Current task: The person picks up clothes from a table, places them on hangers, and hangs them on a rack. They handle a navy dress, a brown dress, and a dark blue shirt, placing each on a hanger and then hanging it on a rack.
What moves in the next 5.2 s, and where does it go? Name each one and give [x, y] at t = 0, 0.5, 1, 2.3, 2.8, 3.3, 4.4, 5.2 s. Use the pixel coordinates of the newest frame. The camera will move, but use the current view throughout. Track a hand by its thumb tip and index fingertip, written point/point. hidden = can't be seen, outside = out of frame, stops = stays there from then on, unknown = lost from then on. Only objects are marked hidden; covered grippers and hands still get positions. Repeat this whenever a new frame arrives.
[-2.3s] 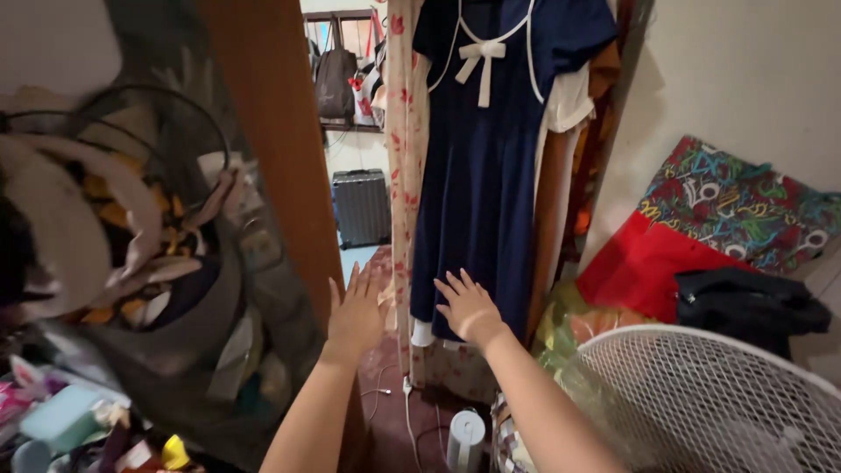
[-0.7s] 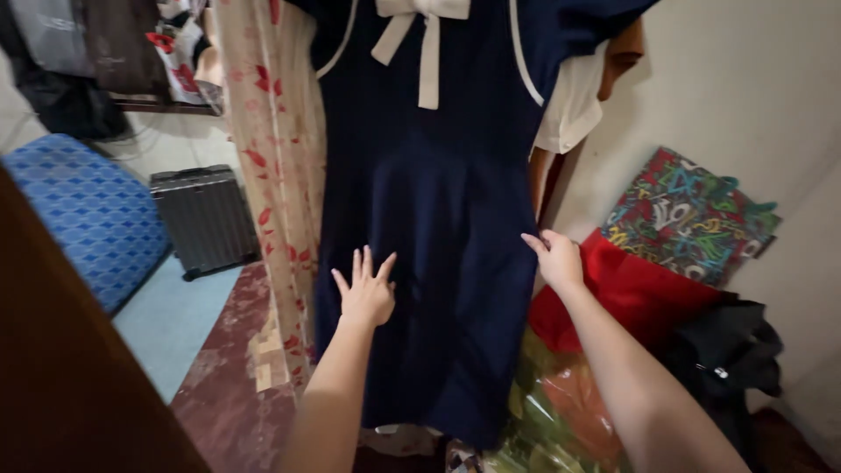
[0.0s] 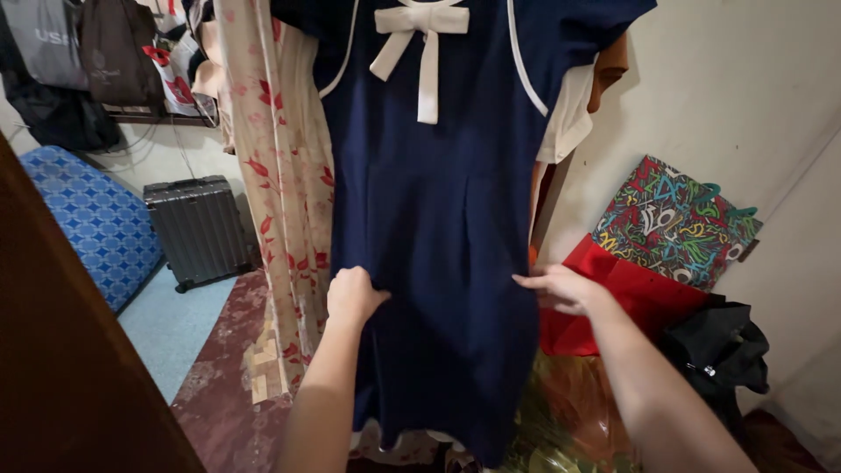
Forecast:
navy dress with white bow: [436, 217] [429, 200] [429, 200] hidden hidden hidden hidden hidden
left hand: [388, 292]/[364, 284] [396, 301]/[371, 262] [422, 316]/[395, 287] unknown
right hand: [516, 278]/[512, 283] [490, 285]/[504, 238] [482, 315]/[479, 271] unknown

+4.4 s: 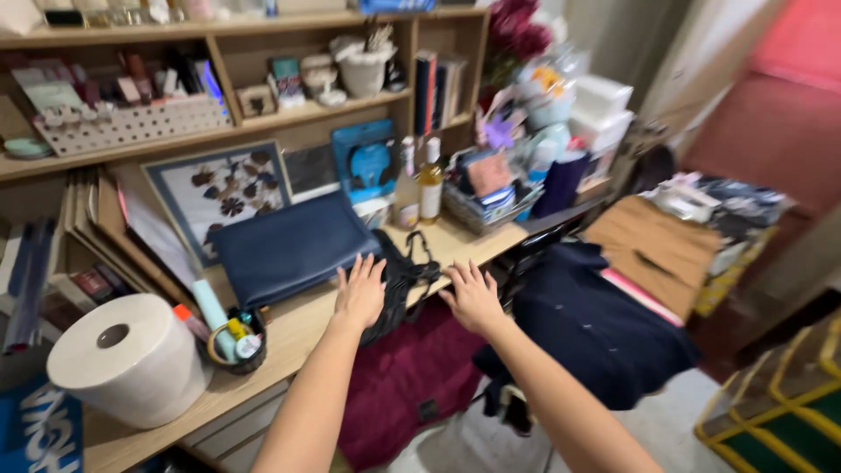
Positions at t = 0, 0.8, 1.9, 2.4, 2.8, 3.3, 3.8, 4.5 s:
black plastic hanger: hidden [409, 269] [410, 269] [412, 276] [411, 269] [464, 261] [553, 246] [684, 247]
pile of black hangers: [398, 276] [377, 267] [377, 271] [374, 270] [371, 267] [383, 277] [400, 264] [400, 264]
left hand: [383, 287]/[381, 260] [387, 314]/[365, 278] [379, 306]/[377, 300] [375, 305]/[368, 301] [379, 307]/[370, 304] [375, 317]/[366, 300] [507, 263]/[485, 257] [648, 236]/[622, 215]
right hand: [441, 288]/[445, 265] [399, 304]/[397, 298] [391, 293]/[398, 298] [411, 292]/[425, 287] [418, 288]/[430, 287] [465, 275]/[470, 280] [576, 257]/[564, 285] [728, 255]/[734, 275]

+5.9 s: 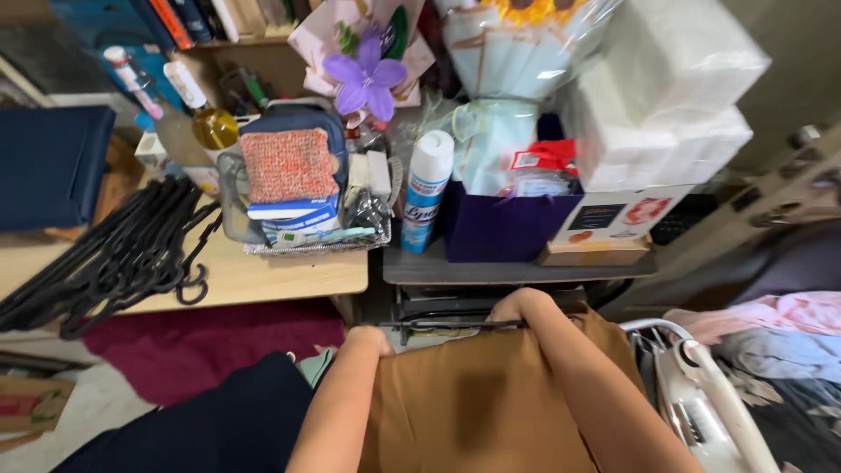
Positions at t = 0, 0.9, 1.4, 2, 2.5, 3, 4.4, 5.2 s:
brown dress: [480, 414] [454, 402] outside outside outside outside outside hidden
black plastic hanger: [447, 325] [466, 240] [529, 250] [549, 302] [495, 318] [481, 366] hidden hidden
left hand: [419, 333]/[411, 348] [387, 292]/[403, 241] [428, 268]/[413, 250] [405, 292]/[412, 305] [422, 336]/[392, 331] [383, 403]/[350, 396] unknown
right hand: [495, 328]/[487, 329] [503, 268]/[491, 273] [583, 292]/[603, 291] [637, 322]/[639, 284] [528, 311]/[536, 270] [446, 389]/[449, 363] outside unknown

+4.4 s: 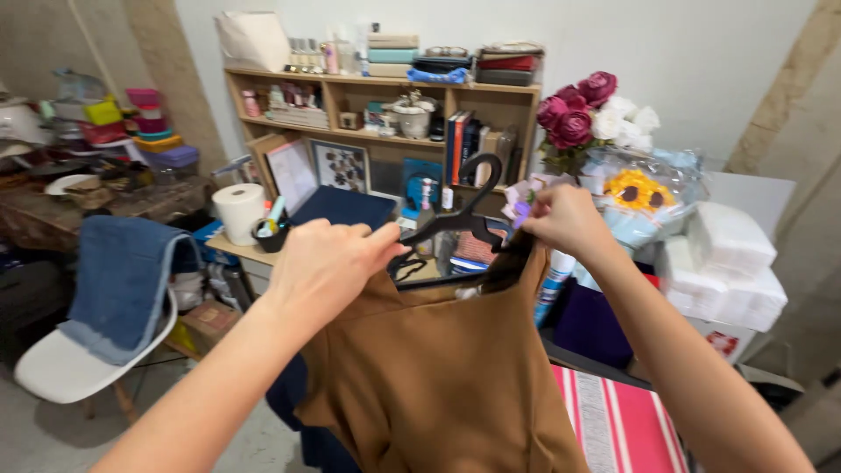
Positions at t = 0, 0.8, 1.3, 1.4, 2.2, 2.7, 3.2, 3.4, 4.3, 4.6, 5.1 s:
brown dress: [440, 394] [203, 405] [127, 346] [111, 329] [222, 270] [226, 252] [241, 255] [248, 247] [262, 243] stops
black plastic hanger: [453, 239] [87, 207] [100, 108] [98, 78] [248, 123] [182, 93] [253, 135] [284, 177] [316, 211] [404, 274] [419, 286]
left hand: [400, 251]/[380, 244] [24, 249]/[23, 251] outside outside [164, 185]/[165, 179] [252, 230]/[261, 233] [239, 213]/[241, 213] [244, 176]/[243, 178] [275, 185]/[275, 182] [268, 190]/[272, 182] [274, 193]/[278, 185]
right hand: [526, 222]/[538, 225] [246, 200]/[251, 193] [199, 150]/[218, 148] [200, 143]/[213, 146] [309, 164]/[294, 180] [264, 140]/[258, 159] [326, 170]/[313, 185] [352, 195]/[339, 206] [376, 251]/[376, 260] [438, 316]/[443, 329] [441, 332]/[455, 343]

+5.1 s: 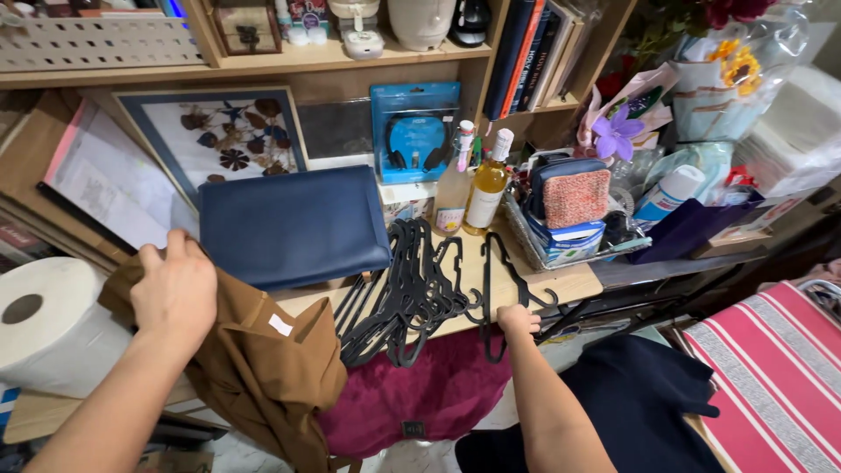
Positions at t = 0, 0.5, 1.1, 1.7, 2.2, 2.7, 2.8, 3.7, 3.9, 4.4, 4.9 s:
brown dress: [263, 374] [251, 376] [242, 371] [246, 394] [205, 445] outside outside outside outside outside outside
black plastic hanger: hidden [362, 311] [374, 287] [429, 235] [247, 302] [24, 298] outside outside outside outside outside
left hand: [194, 275]/[187, 251] [184, 268]/[177, 247] [174, 288]/[169, 257] [132, 284]/[131, 267] [62, 316]/[62, 299] outside outside outside outside unknown
right hand: [502, 311]/[518, 312] [367, 309]/[366, 320] [356, 300]/[386, 310] [431, 250]/[445, 245] [269, 285]/[309, 280] outside/[32, 291] [45, 374]/[22, 380] [199, 158]/[169, 104] [66, 187]/outside outside outside

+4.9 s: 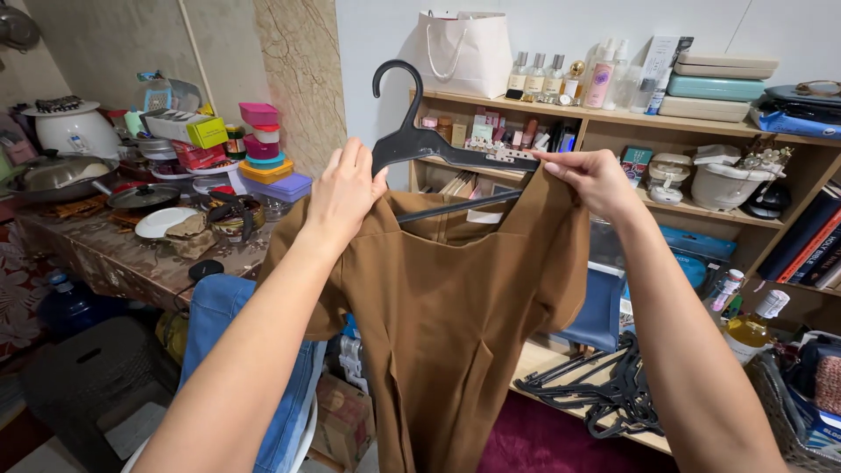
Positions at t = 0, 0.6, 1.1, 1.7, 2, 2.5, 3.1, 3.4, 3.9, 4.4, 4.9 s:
brown dress: [440, 335] [444, 338] [447, 343] [442, 332] [384, 324] [231, 353] [71, 423] outside outside outside outside
black plastic hanger: [420, 160] [450, 167] [477, 150] [434, 106] [348, 55] [137, 33] outside outside outside outside outside
left hand: [385, 173]/[366, 158] [402, 194]/[366, 176] [387, 172]/[384, 152] [376, 147]/[348, 133] [269, 101]/[230, 83] outside outside outside outside outside unknown
right hand: [546, 166]/[536, 152] [516, 191]/[516, 169] [541, 171]/[539, 152] [497, 123]/[515, 103] [427, 78]/[445, 53] [238, 50]/[248, 25] outside outside outside outside outside

